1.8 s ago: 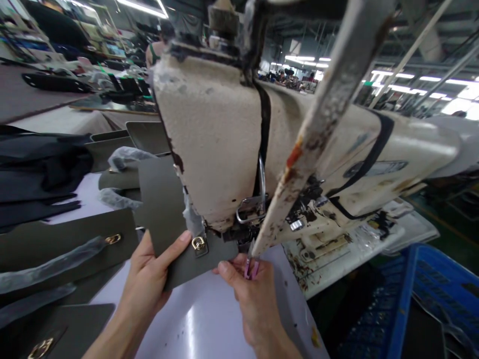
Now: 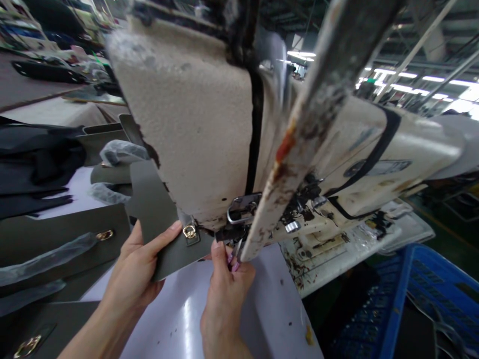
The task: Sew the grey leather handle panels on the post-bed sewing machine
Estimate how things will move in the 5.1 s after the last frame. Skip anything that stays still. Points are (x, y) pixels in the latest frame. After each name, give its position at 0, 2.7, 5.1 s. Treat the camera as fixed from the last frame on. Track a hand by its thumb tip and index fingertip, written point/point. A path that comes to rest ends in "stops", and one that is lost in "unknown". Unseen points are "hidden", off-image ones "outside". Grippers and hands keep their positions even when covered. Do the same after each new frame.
grey leather handle panel: (166, 219) (184, 269) (214, 240)
pink thread snips: (234, 259) (261, 263) hidden
grey leather handle panel: (111, 189) (111, 189) (170, 133)
left hand: (182, 224)/(170, 206) (195, 295)/(194, 326) (203, 144)/(200, 133)
right hand: (220, 240)/(208, 257) (243, 255)/(245, 265) unknown

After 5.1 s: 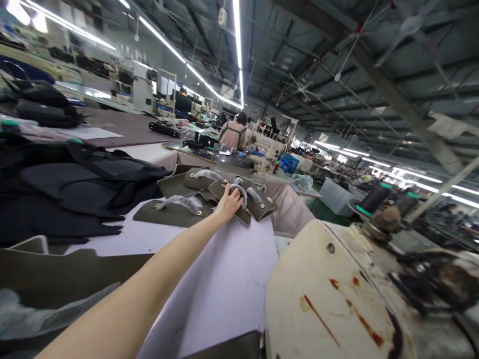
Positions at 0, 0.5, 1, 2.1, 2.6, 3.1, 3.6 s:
grey leather handle panel: (228, 349) (228, 349) outside outside outside outside outside
grey leather handle panel: (234, 199) (233, 226) (233, 226) hidden hidden hidden hidden
left hand: (252, 212)/(252, 202) (235, 291)/(238, 280) outside outside outside outside outside

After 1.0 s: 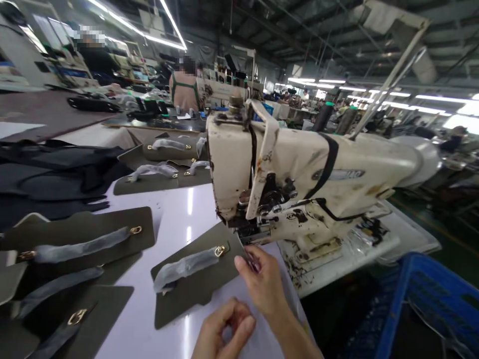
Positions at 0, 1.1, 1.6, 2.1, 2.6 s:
pink thread snips: (254, 262) (267, 245) (265, 242) (261, 259) (264, 258)
left hand: (251, 311)/(248, 323) (232, 271)/(234, 290) (231, 273)/(233, 284) (233, 273)/(233, 293) (207, 271)/(205, 245)
right hand: (237, 257)/(236, 255) (243, 250)/(240, 255) (237, 256)/(240, 249) (240, 261)/(235, 275) (239, 260)/(238, 274)

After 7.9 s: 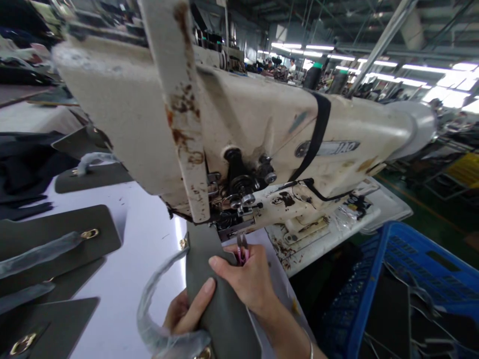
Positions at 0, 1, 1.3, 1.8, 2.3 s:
grey leather handle panel: (213, 299) (206, 295) (207, 289) (210, 271) (211, 272)
pink thread snips: (242, 251) (250, 245) (247, 241) (244, 234) (243, 235)
left hand: (223, 281)/(218, 276) (216, 248)/(224, 248) (213, 247)/(209, 239) unknown
right hand: (213, 260)/(213, 262) (222, 255)/(227, 272) (221, 254)/(224, 266) (221, 235)/(230, 250) (221, 229)/(228, 248)

